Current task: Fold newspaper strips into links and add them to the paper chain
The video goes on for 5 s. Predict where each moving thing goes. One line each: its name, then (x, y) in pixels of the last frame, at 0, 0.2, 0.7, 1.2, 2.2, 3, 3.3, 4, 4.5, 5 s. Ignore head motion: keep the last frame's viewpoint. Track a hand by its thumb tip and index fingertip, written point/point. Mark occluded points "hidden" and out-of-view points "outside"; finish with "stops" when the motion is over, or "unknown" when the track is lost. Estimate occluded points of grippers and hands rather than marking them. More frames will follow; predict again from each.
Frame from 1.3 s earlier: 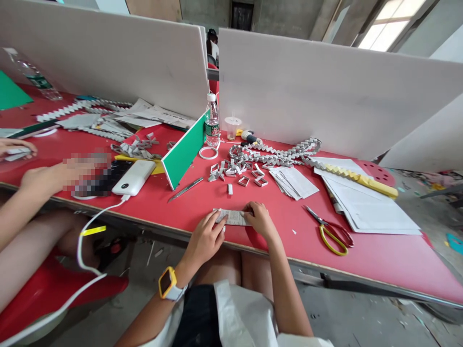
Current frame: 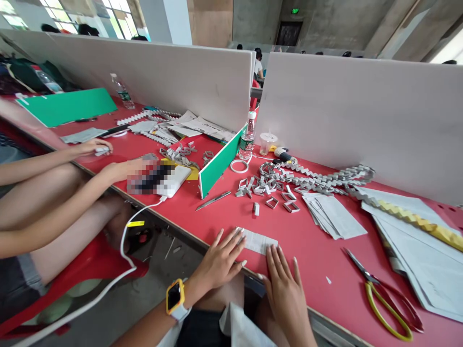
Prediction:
folded newspaper strip: (258, 242) (253, 243) (254, 250) (254, 259) (254, 233) (256, 232) (255, 231) (253, 230) (252, 232) (258, 234)
left hand: (243, 262)/(248, 239) (238, 265)/(242, 242) (231, 267)/(237, 249) (176, 180)/(164, 183) (251, 250)/(251, 246) (245, 224)/(241, 228) (244, 224)/(243, 227) (240, 226)/(246, 226) (236, 224)/(241, 225) (240, 239)/(245, 234)
right hand: (262, 273)/(266, 249) (279, 280)/(281, 257) (266, 275)/(258, 257) (271, 273)/(262, 267) (270, 243)/(259, 240) (270, 233)/(267, 237) (269, 231)/(269, 237) (258, 256)/(259, 224) (268, 255)/(267, 230) (267, 250)/(272, 229)

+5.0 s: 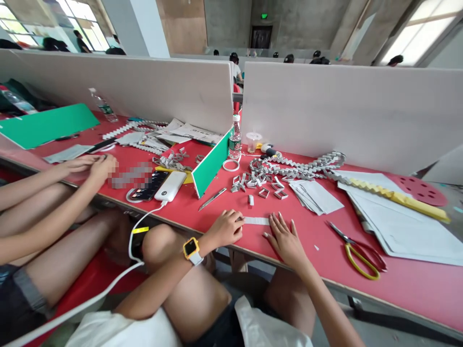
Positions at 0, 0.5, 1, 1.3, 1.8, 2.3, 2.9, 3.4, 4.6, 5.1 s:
folded newspaper strip: (255, 221) (250, 222) (250, 220) (252, 221) (251, 221) (251, 222) (248, 220) (252, 221) (288, 182) (313, 142)
left hand: (240, 228)/(244, 223) (243, 224)/(241, 226) (245, 220)/(243, 223) (242, 219)/(243, 220) (240, 216)/(242, 214) (240, 216)/(241, 216) (240, 215)/(240, 212) (236, 215)/(240, 213) (279, 190)/(276, 196) (310, 150)/(312, 139)
right hand: (264, 232)/(267, 215) (262, 227)/(256, 219) (260, 223)/(255, 224) (263, 219)/(259, 222) (263, 218)/(262, 223) (262, 220)/(262, 223) (250, 234)/(250, 217) (263, 233)/(267, 220) (285, 181)/(280, 185) (313, 140)/(310, 146)

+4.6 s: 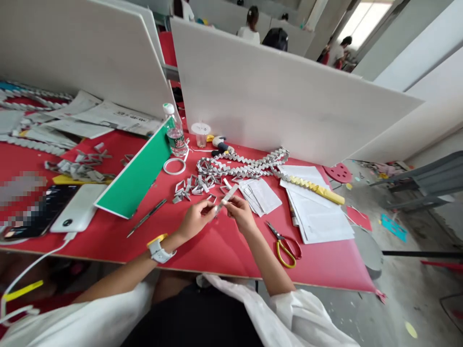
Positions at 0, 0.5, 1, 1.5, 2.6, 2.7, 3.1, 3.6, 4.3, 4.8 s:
folded newspaper strip: (227, 198) (250, 157) (250, 158) (248, 159) (250, 159) (250, 158) (252, 159) (255, 158) (259, 155) (259, 156)
left hand: (216, 208)/(215, 212) (245, 167)/(248, 153) (240, 164)/(250, 166) (245, 163)/(245, 166) (248, 165)/(248, 162) (248, 164)/(246, 164) (251, 166)/(245, 166) (254, 162)/(243, 156) (248, 162)/(249, 154) (249, 162)/(250, 158)
right hand: (222, 200)/(220, 199) (248, 155)/(248, 158) (251, 154)/(245, 156) (250, 154)/(246, 158) (257, 153)/(254, 160) (257, 153)/(254, 158) (256, 155)/(257, 157) (262, 154)/(263, 156) (264, 154)/(269, 155) (260, 155)/(255, 149)

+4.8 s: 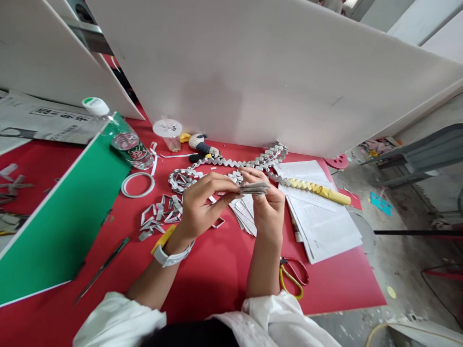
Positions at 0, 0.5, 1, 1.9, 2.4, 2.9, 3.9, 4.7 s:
folded newspaper strip: (252, 188) (248, 186) (238, 183) (241, 188) (234, 178) (225, 201) (197, 194) (207, 197)
left hand: (236, 195)/(238, 190) (237, 198)/(233, 196) (232, 188)/(225, 179) (235, 195)/(240, 174) (226, 195)/(225, 156) (197, 197)/(208, 188) (177, 193)/(179, 192) (189, 188)/(196, 199)
right hand: (254, 190)/(245, 176) (245, 188)/(237, 185) (243, 187)/(250, 178) (243, 189)/(248, 172) (227, 204)/(249, 157) (231, 215)/(238, 187) (217, 201)/(219, 197) (209, 211)/(206, 191)

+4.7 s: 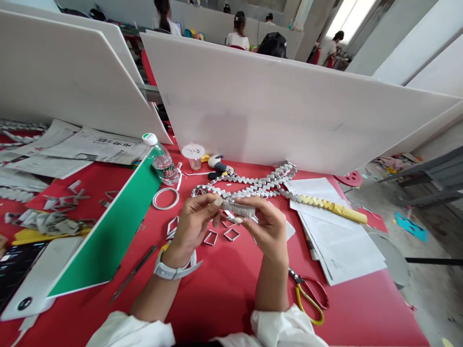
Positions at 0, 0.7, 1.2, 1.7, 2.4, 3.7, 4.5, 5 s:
folded newspaper strip: (234, 207) (242, 204) (240, 201) (225, 202) (226, 196) (241, 211) (220, 213) (229, 212)
left hand: (222, 200)/(224, 209) (231, 214)/(232, 201) (229, 219)/(237, 216) (224, 233)/(228, 228) (216, 210)/(212, 215) (225, 221)/(223, 225) (223, 214)/(221, 193) (215, 229)/(231, 226)
right hand: (236, 218)/(235, 202) (244, 205)/(243, 195) (238, 203)/(235, 197) (222, 207)/(226, 193) (227, 197)/(228, 193) (229, 212)/(237, 210) (218, 222)/(212, 228) (233, 201)/(234, 195)

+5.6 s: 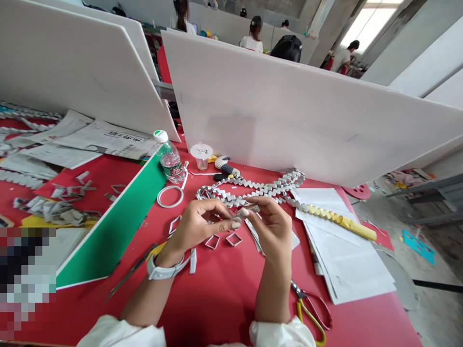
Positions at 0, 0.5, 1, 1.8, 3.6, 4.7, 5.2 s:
folded newspaper strip: (242, 215) (237, 216) (233, 216) (223, 200) (210, 246) hidden hidden
stack of cut newspaper slips: (292, 239) (292, 239) (292, 239) (292, 239) (292, 239) (272, 236) (272, 235)
left hand: (239, 225)/(230, 221) (235, 225)/(223, 215) (225, 226)/(221, 213) (217, 217)/(227, 203) outside (195, 258)/(201, 246) (181, 295)/(187, 272)
right hand: (243, 209)/(245, 201) (239, 216)/(239, 205) (235, 216)/(238, 204) (228, 211)/(226, 189) (210, 246)/(213, 235) (272, 241)/(276, 229) (279, 242)/(276, 240)

